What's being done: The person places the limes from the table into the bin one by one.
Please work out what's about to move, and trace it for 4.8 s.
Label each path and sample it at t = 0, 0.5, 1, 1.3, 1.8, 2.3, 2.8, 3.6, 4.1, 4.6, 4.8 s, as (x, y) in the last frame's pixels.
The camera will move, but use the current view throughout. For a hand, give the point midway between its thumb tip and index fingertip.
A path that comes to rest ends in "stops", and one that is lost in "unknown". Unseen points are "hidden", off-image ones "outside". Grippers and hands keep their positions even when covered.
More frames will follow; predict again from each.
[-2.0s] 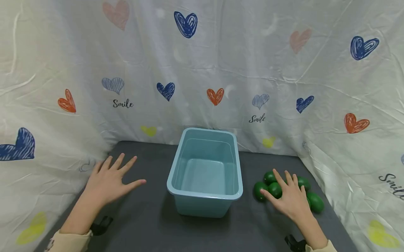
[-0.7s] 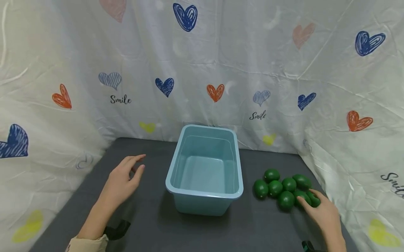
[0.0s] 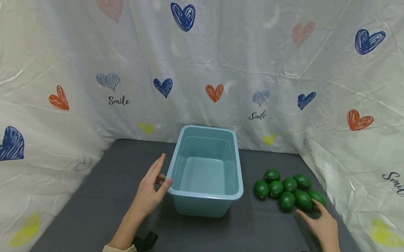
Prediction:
green lime: (303, 200) (303, 200) (302, 198) (301, 198) (301, 200) (301, 200) (302, 199) (303, 198) (299, 192) (286, 182) (279, 177)
left hand: (158, 165) (163, 172) stops
right hand: (290, 201) (290, 202) (290, 199) (289, 197) (288, 197) (288, 196) (289, 195) (293, 194) (288, 189) (276, 179) (269, 175)

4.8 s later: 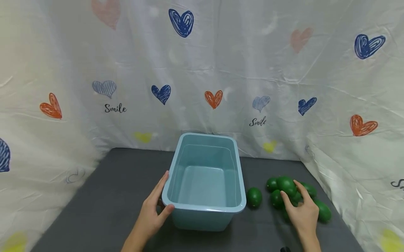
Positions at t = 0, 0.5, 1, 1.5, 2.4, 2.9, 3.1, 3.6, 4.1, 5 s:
green lime: (287, 186) (277, 179) (270, 174) (258, 168) (235, 166) (213, 173) stops
right hand: (273, 183) (263, 178) (257, 173) (246, 168) (227, 167) (236, 168) (239, 169) (246, 176) (245, 185) (243, 194)

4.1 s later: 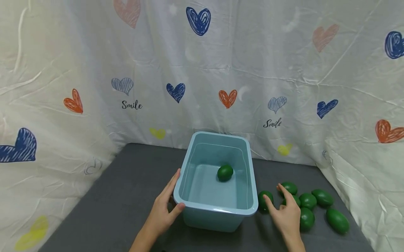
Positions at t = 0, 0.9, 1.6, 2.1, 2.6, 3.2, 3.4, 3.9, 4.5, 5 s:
green lime: (266, 202) (266, 201) (265, 199) (265, 199) (266, 198) (268, 195) (269, 195) (268, 192) (272, 184) (273, 177)
right hand: (256, 187) (254, 196) (253, 196) (253, 195) (254, 194) (257, 192) (257, 192) (257, 189) (260, 183) (260, 175)

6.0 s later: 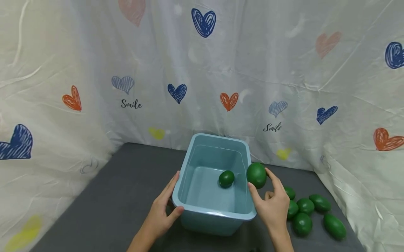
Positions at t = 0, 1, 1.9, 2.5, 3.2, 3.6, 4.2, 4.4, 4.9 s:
green lime: (256, 175) (249, 174) (210, 204) stops
right hand: (243, 173) (233, 172) (237, 175) (250, 179) (274, 187) (280, 192) (291, 201) (286, 202) (284, 213)

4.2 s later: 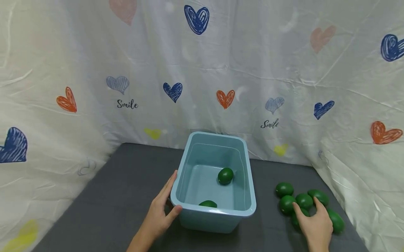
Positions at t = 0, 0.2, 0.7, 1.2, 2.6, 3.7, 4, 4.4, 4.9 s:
green lime: (298, 219) (298, 219) (301, 217) (300, 217) (303, 211) (275, 193) (267, 183) (260, 172) (251, 170)
right hand: (289, 197) (284, 198) (282, 209) (286, 214) (288, 206) (264, 184) (257, 175) (251, 168) (243, 166)

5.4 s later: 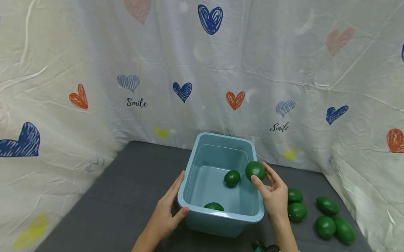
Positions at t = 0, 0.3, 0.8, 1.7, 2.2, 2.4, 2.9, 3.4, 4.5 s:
green lime: (255, 172) (253, 172) (224, 210) stops
right hand: (244, 167) (241, 168) (239, 171) (267, 182) (280, 190) (283, 195) (283, 205) (282, 207) (285, 203)

